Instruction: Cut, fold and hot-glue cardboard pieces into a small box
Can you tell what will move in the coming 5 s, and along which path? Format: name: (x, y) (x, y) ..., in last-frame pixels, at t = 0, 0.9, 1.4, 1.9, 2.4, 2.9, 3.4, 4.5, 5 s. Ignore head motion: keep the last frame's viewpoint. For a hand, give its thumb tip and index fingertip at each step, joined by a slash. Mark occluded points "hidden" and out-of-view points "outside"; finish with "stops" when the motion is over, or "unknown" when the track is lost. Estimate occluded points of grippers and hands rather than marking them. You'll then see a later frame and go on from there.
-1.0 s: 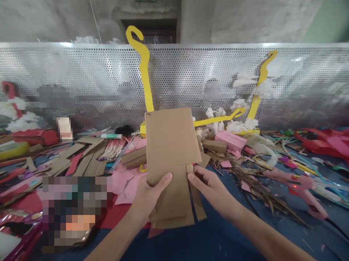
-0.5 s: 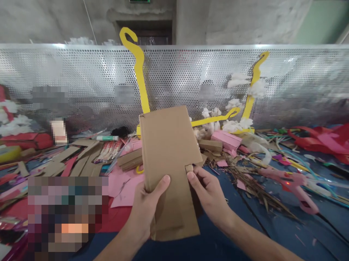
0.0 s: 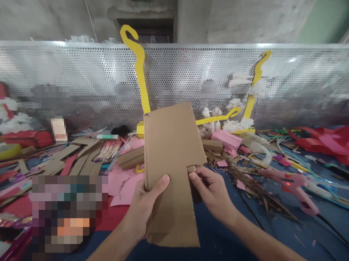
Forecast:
large brown cardboard sheet: (172, 168) (176, 179) (164, 160) (151, 167) (151, 166) (153, 158) (165, 153) (202, 162) (196, 162)
narrow cardboard strip: (194, 187) (194, 181) (188, 187) (174, 189) (162, 176) (145, 171) hidden hidden hidden
silver craft knife: hidden hidden hidden (191, 178) (200, 181) (196, 183) (206, 165) (201, 174) (193, 172)
left hand: (170, 177)/(172, 174) (171, 180)/(174, 180) (148, 163)/(164, 161) (164, 172)/(168, 173) (169, 178)/(164, 187) (147, 167)/(148, 169) (149, 166)/(148, 174) (180, 164)/(172, 180) (177, 164)/(170, 178)
right hand: (190, 173)/(187, 181) (193, 173)/(195, 176) (191, 171)/(191, 172) (192, 178)/(194, 183) (209, 180)/(208, 184) (208, 187)/(209, 188) (214, 167)/(205, 153) (205, 178)/(199, 178) (203, 180)/(198, 184)

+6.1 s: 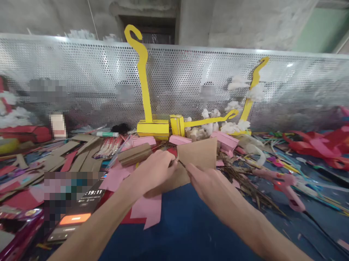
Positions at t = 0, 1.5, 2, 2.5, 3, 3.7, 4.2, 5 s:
large brown cardboard sheet: (191, 157) (175, 182) stops
narrow cardboard strip: hidden (171, 187) (176, 212) (176, 213) (167, 201) (155, 181) (162, 180) (167, 178)
silver craft knife: (184, 166) (197, 185) stops
scissors with yellow and red handles: hidden (153, 161) (144, 165) (142, 159) (172, 115) (190, 174) (189, 174) (202, 162)
left hand: (175, 163)/(168, 174) (175, 178)/(173, 174) (181, 226)/(180, 227) (184, 229)/(181, 230) (174, 192)/(183, 196) (158, 171)/(164, 168) (168, 179)/(170, 170) (165, 170)/(165, 169)
right hand: (205, 182)/(191, 179) (179, 196)/(179, 200) (154, 167)/(145, 169) (154, 167)/(146, 165) (173, 113)/(174, 107) (212, 181)/(190, 178) (194, 181)/(194, 177) (199, 173)/(199, 168)

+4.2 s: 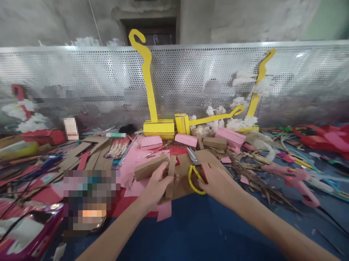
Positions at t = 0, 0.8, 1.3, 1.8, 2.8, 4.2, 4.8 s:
narrow cardboard strip: (171, 176) (176, 174) (165, 163) (159, 160) (156, 163) (158, 163) (161, 160)
scissors with yellow and red handles: (196, 170) (209, 158) (210, 169) (202, 177) (199, 184) (200, 183) (201, 180)
left hand: (176, 176)/(177, 167) (173, 166)/(173, 166) (173, 170)/(173, 160) (170, 163)/(167, 161) (181, 179)/(177, 176) (176, 180)/(177, 176) (175, 169)/(177, 167)
right hand: (202, 178)/(202, 174) (207, 169)/(206, 164) (203, 178)/(205, 168) (199, 186)/(203, 169) (196, 195)/(200, 180) (196, 195)/(202, 183) (197, 190)/(209, 187)

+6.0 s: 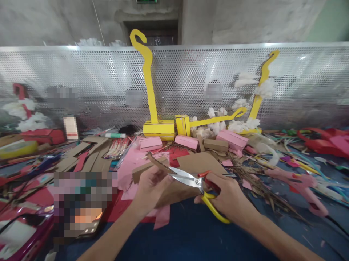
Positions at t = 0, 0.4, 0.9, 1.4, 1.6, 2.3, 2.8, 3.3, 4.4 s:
narrow cardboard strip: (161, 165) (163, 171) (163, 169) (163, 170) (164, 170) (168, 169) (168, 171) (166, 178) (168, 176)
left hand: (175, 175)/(175, 171) (177, 182)/(178, 178) (177, 179)/(177, 177) (178, 182)/(178, 178) (178, 181)/(179, 177) (173, 172)/(172, 167) (171, 169)/(173, 165) (177, 178)/(176, 180) (176, 173)/(177, 180)
right hand: (197, 193)/(207, 190) (194, 206)/(205, 192) (196, 197)/(208, 191) (195, 200)/(205, 188) (196, 195)/(212, 194) (200, 185)/(211, 184) (199, 188)/(208, 184) (199, 194)/(205, 185) (195, 197)/(204, 194)

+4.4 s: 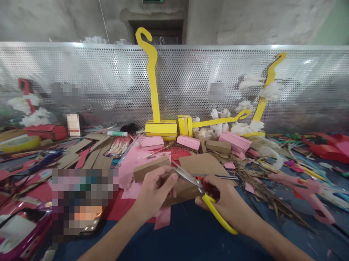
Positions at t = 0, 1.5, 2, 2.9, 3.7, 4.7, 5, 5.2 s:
narrow cardboard strip: (170, 176) (194, 197) (195, 198) (193, 196) (194, 196) (190, 201) (192, 199) (191, 198)
scissors with yellow and red handles: (203, 191) (199, 179) stops
left hand: (178, 173)/(179, 180) (191, 198)/(193, 200) (191, 199)/(193, 204) (192, 194)/(193, 198) (192, 196)/(190, 199) (192, 204)/(181, 207) (193, 204)/(182, 207) (188, 200)/(182, 204)
right hand: (197, 198)/(206, 195) (202, 197)/(199, 201) (200, 199)/(198, 203) (201, 196)/(197, 199) (200, 196)/(194, 198) (194, 202)/(193, 205) (195, 201)/(196, 207) (195, 199)/(194, 201)

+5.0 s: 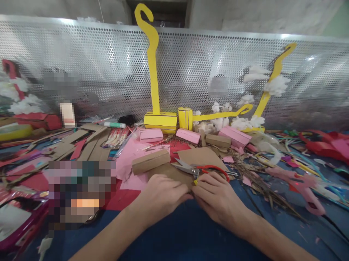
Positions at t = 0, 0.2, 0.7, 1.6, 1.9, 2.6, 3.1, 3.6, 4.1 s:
narrow cardboard strip: (191, 191) (191, 190) (192, 194) (191, 195) (190, 189) (187, 183) (189, 186) (193, 187) (188, 175)
left hand: (193, 196)/(181, 198) (187, 192)/(181, 196) (188, 196)/(180, 199) (187, 199)/(181, 204) (185, 190)/(181, 193) (185, 185)/(187, 178) (188, 187)/(188, 188) (188, 194)/(195, 183) (183, 174)/(181, 180)
right hand: (195, 192)/(195, 198) (194, 191)/(193, 193) (194, 194)/(197, 201) (193, 197)/(199, 207) (196, 191)/(197, 198) (200, 180)/(194, 177) (198, 186)/(193, 185) (202, 189)/(193, 184) (204, 181)/(206, 192)

